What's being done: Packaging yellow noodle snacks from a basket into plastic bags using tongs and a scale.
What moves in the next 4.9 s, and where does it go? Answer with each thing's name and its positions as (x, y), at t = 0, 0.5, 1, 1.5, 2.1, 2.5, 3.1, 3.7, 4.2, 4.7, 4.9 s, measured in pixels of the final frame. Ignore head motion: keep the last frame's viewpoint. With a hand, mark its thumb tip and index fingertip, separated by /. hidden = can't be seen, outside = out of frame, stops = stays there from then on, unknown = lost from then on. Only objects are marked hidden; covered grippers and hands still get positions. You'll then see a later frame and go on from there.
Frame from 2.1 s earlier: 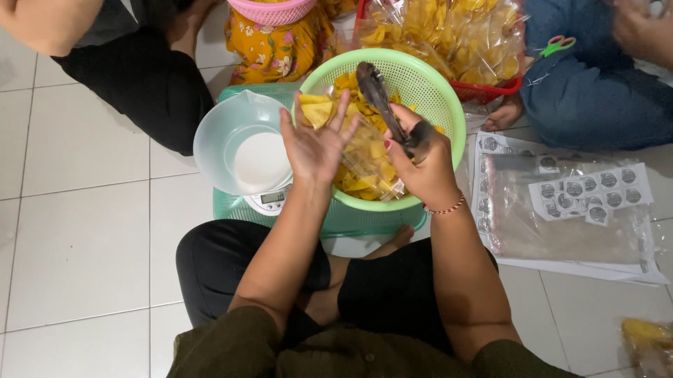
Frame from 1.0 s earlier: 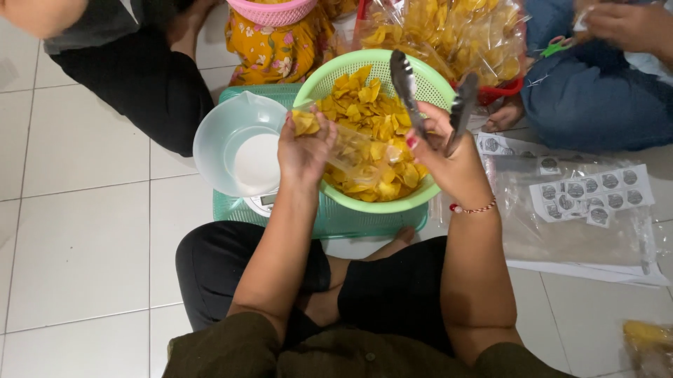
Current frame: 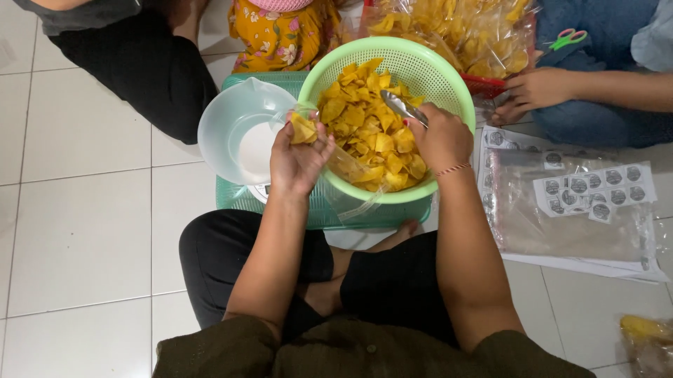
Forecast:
metal tongs: (406, 109) (411, 118) (398, 126) (401, 120) (405, 134) (407, 132) (412, 140) stops
clear plastic bag of chips: (328, 153) (327, 153) (327, 155) (328, 155) (339, 151) stops
left hand: (287, 123)/(300, 118) (286, 122)/(298, 116) (288, 124)/(300, 117) (289, 123)/(301, 117) (303, 120)/(316, 113) (305, 119)/(318, 113) (314, 116)/(328, 111) stops
right hand: (408, 123)/(419, 118) (415, 131)/(424, 122) (401, 143)/(417, 121) (408, 132)/(414, 123) (414, 140)/(417, 133) (415, 141)/(421, 134) (421, 148)/(428, 142) (419, 153)/(436, 138) (408, 156)/(432, 138) stops

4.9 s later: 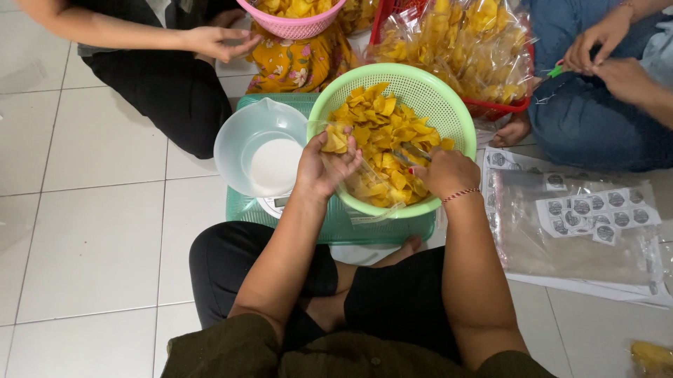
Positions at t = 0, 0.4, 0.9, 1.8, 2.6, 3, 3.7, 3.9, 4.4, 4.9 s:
metal tongs: (413, 160) (410, 160) (409, 160) (416, 159) (411, 165) (415, 157) (413, 163) (416, 156) (417, 150) (430, 142)
right hand: (415, 169)/(433, 159) (413, 170)/(432, 160) (411, 172)/(433, 161) (417, 166)/(434, 160) (414, 169)/(426, 164) (421, 164)/(433, 158) (418, 168)/(432, 160) (422, 166)/(429, 161) (419, 164)/(439, 153) (434, 162)/(445, 149)

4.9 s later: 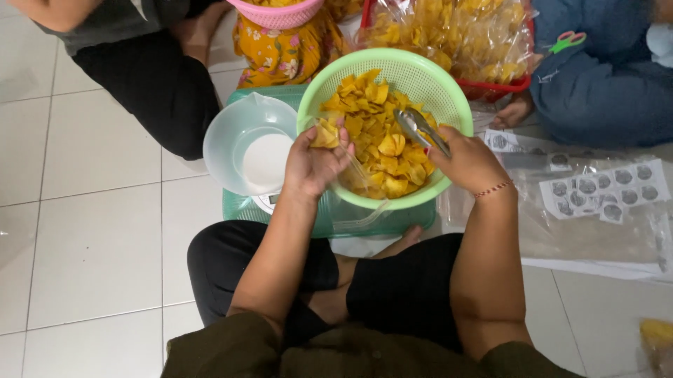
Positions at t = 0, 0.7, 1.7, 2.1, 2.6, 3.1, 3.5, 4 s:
metal tongs: (423, 131) (418, 156) (486, 192) (438, 166) (453, 157) (424, 130) (406, 128) (403, 120)
clear plastic bag of chips: (342, 162) (336, 162) (355, 141) (357, 133) (363, 142) (348, 159) stops
left hand: (314, 129)/(329, 121) (305, 130)/(320, 122) (314, 117)/(326, 112) (322, 117)/(339, 116) (322, 119)/(341, 111) (320, 125)/(336, 123) (313, 136)/(331, 131) (318, 140)/(335, 135)
right hand: (427, 152)/(439, 137) (433, 168)/(439, 170) (502, 217)/(499, 178) (462, 195)/(463, 158) (469, 193)/(476, 149) (432, 150)/(447, 148) (416, 143)/(425, 142) (407, 140)/(427, 137)

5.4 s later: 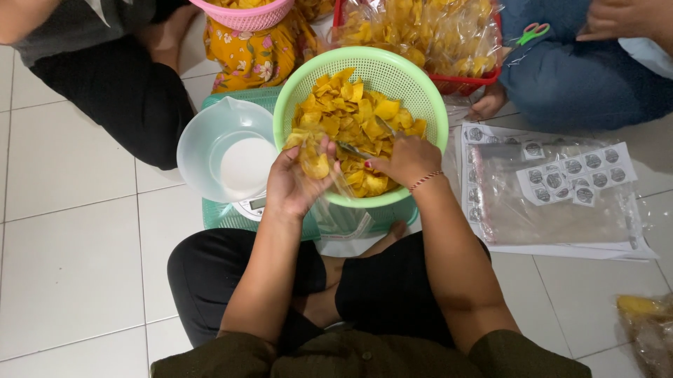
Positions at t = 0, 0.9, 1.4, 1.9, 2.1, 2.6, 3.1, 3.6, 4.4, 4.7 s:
metal tongs: (370, 143) (372, 137) (388, 122) (390, 140) (389, 139) (381, 148) (376, 147) (383, 149) (400, 134) (400, 129)
clear plastic bag of chips: (321, 168) (326, 161) (331, 151) (323, 156) (325, 156) stops
left hand: (297, 146)/(316, 139) (298, 135)/(320, 130) (300, 127)/(319, 119) (296, 137)/(321, 125) (299, 140)/(323, 127) (302, 140)/(327, 126) (302, 138)/(328, 129) (302, 139)/(326, 131) stops
right hand: (368, 160)/(400, 146) (379, 152)/(395, 139) (392, 141)/(405, 130) (401, 156)/(403, 147) (400, 156)/(403, 146) (386, 163)/(407, 149) (383, 167)/(402, 149) (393, 165)/(402, 150) (408, 153)/(410, 138) (410, 150)/(408, 135)

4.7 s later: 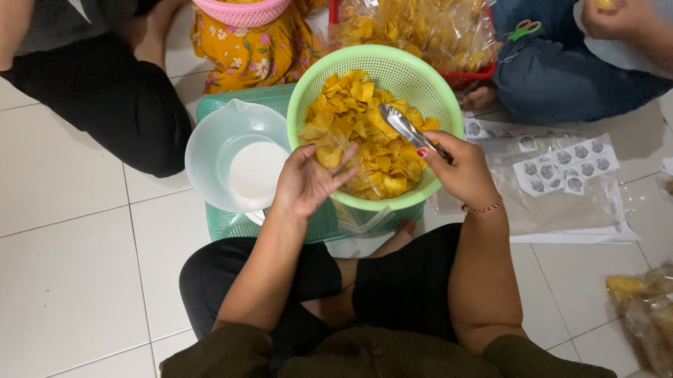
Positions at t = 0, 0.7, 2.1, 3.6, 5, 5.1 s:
metal tongs: (413, 132) (427, 184) (394, 156) (376, 165) (392, 140) (395, 136)
clear plastic bag of chips: (339, 163) (345, 167) (280, 142) (302, 147) (295, 144) (295, 143)
left hand: (312, 146)/(332, 133) (317, 146)/(341, 139) (248, 146)/(232, 135) (281, 150)/(262, 149) (262, 147)/(254, 135) (260, 147)/(254, 132)
right hand: (424, 153)/(421, 138) (435, 201)/(422, 176) (409, 172)/(400, 157) (391, 182)/(386, 156) (408, 167)/(399, 146) (412, 163)/(400, 144)

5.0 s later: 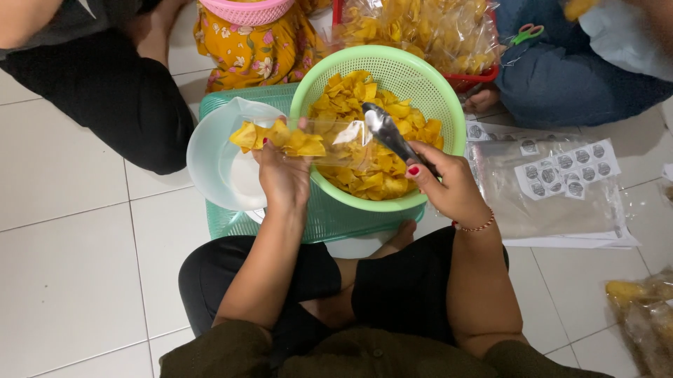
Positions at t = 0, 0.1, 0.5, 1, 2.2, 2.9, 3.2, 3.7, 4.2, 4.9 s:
metal tongs: (397, 139) (400, 135) (414, 118) (423, 109) (419, 110) (439, 115) (439, 119) (447, 114) (438, 116) (435, 110)
clear plastic bag of chips: (301, 142) (300, 141) (324, 133) (380, 151) (379, 156) (385, 152) (373, 144) (222, 129) (237, 139) (238, 140)
left hand: (268, 143)/(260, 131) (265, 143)/(260, 129) (288, 121)/(301, 110) (347, 140)/(366, 136) (358, 138)/(369, 128) (377, 174)/(368, 133) (356, 149)/(359, 142) (215, 117)/(211, 115) (236, 128)/(198, 104) (206, 195)/(163, 177)
right hand: (412, 166)/(404, 145) (417, 162)/(405, 143) (433, 147)/(418, 134) (438, 134)/(417, 119) (402, 159)/(405, 150) (403, 153)/(400, 152) (406, 156)/(400, 150) (411, 148)/(406, 144) (404, 151)/(400, 149) (401, 142)/(393, 143)

